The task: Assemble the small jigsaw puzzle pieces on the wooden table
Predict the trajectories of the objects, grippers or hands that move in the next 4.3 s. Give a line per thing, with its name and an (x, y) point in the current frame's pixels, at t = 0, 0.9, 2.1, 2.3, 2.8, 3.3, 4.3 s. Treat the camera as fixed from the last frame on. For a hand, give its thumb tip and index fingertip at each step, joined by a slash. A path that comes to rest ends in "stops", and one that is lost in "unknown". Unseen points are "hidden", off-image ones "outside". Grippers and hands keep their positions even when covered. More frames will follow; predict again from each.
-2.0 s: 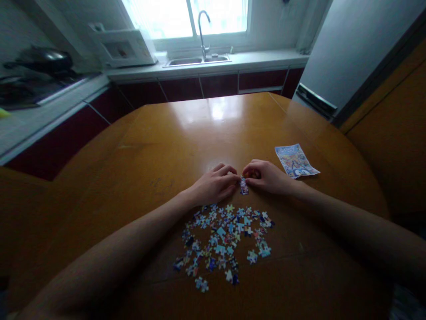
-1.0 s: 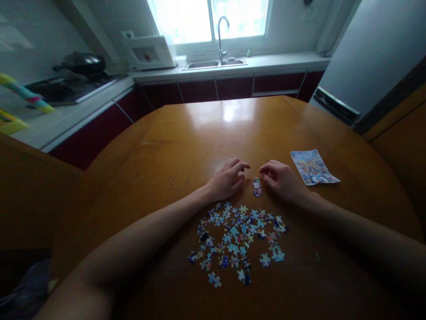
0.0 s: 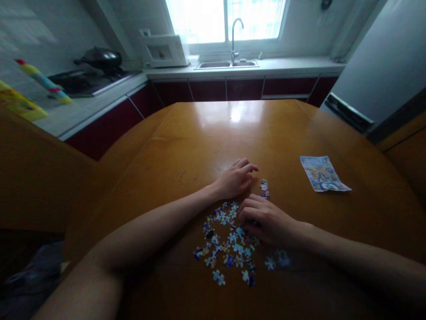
small blue-white jigsaw piece: hidden (279, 196) (280, 196) (280, 196) (275, 176) (266, 179) (266, 179)
left hand: (251, 177)/(259, 173) (249, 177)/(260, 168) (256, 181)/(262, 183) (257, 187)/(267, 187) (257, 195)/(270, 194) stops
right hand: (244, 226)/(241, 228) (283, 196)/(282, 200) (285, 198)/(286, 199) (287, 199)/(286, 199) (277, 178)/(278, 178) (268, 179)/(264, 180) (275, 175)/(268, 176)

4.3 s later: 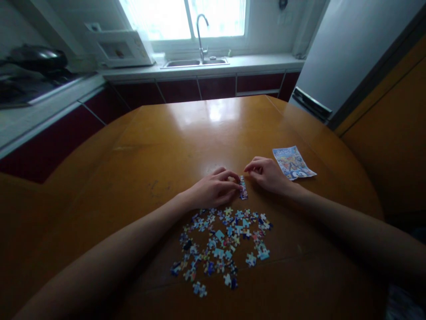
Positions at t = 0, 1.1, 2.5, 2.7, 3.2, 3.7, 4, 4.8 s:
small blue-white jigsaw piece: (242, 178) (242, 178) (242, 178) (242, 178) (242, 178) (240, 178) (239, 178) (232, 174)
left hand: (234, 194)/(245, 192) (231, 184)/(238, 176) (234, 191)/(243, 188) (234, 191)/(244, 188) (234, 192)/(245, 190) (232, 190)/(244, 185) (233, 181)/(240, 176) (229, 175)/(230, 176)
right hand: (250, 172)/(244, 174) (252, 169)/(246, 171) (248, 201)/(252, 199) (247, 199)/(252, 198) (247, 198)/(252, 198) (248, 199)/(252, 198) (247, 186)/(244, 188) (249, 184)/(240, 187)

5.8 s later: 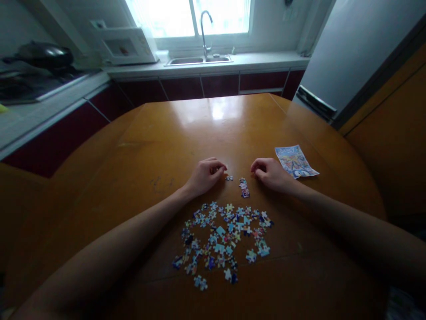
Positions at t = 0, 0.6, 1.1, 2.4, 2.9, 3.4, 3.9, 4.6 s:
right hand: (256, 172)/(252, 174) (256, 172)/(251, 175) (253, 175)/(250, 175) (247, 174)/(244, 175) (252, 167)/(248, 166) (251, 167)/(246, 167) (223, 216)/(215, 217) (196, 273)/(198, 273)

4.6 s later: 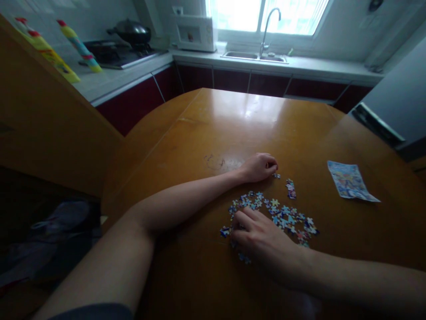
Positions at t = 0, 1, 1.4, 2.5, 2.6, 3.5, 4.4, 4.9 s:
left hand: (275, 167)/(278, 171) (287, 185)/(288, 184) (288, 188)/(289, 185) (285, 187)/(294, 184) (285, 186)/(294, 185) (282, 184)/(289, 182) (284, 155)/(282, 159) (279, 148)/(278, 157)
right hand: (237, 243)/(239, 245) (291, 170)/(289, 171) (289, 173)/(286, 175) (297, 175)/(289, 179) (296, 175)/(289, 179) (295, 175)/(288, 179) (305, 164)/(298, 170) (305, 164)/(297, 169)

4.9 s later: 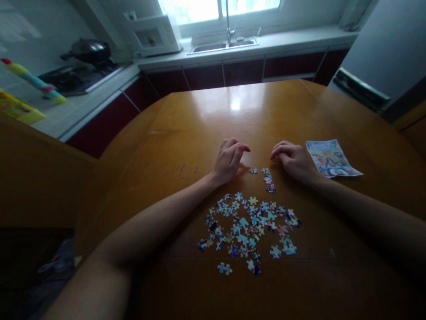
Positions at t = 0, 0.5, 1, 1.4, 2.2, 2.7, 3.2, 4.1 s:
small multicolored jigsaw piece: hidden hidden hidden hidden hidden (265, 145) (264, 160) (265, 165)
left hand: (243, 145)/(250, 153) (243, 145)/(249, 152) (247, 148)/(251, 156) (241, 142)/(247, 152) (237, 142)/(246, 153) (247, 150)/(250, 160) (260, 172)/(260, 174) (261, 177)/(265, 175)
right hand: (279, 154)/(272, 160) (279, 153)/(272, 160) (275, 153)/(269, 152) (265, 160)/(261, 158) (210, 218)/(212, 224) (268, 148)/(270, 143) (266, 160)/(265, 161) (265, 164)/(264, 166)

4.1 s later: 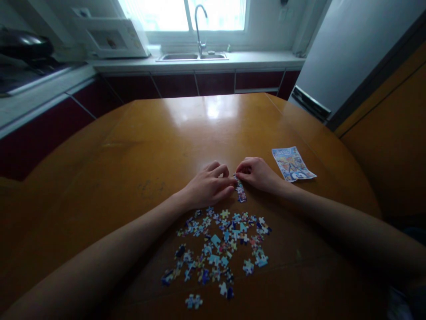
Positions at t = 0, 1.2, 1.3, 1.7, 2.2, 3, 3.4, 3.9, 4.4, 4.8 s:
small blue-white jigsaw piece: hidden (225, 181) (226, 181) (226, 182) (228, 179) (228, 177) (234, 170) stops
left hand: (233, 189)/(237, 186) (224, 177)/(226, 176) (224, 179)/(224, 178) (224, 184)/(224, 184) (226, 181)/(225, 180) (228, 179)/(227, 175) (230, 181)/(235, 170) (230, 183)/(237, 174) stops
right hand: (237, 175)/(237, 176) (245, 168)/(238, 173) (248, 160)/(241, 161) (246, 160)/(241, 162) (240, 169)/(235, 169) (233, 178)/(233, 181) (238, 171)/(237, 173) (238, 172)/(236, 175) (241, 170)/(235, 175) (241, 170)/(236, 177)

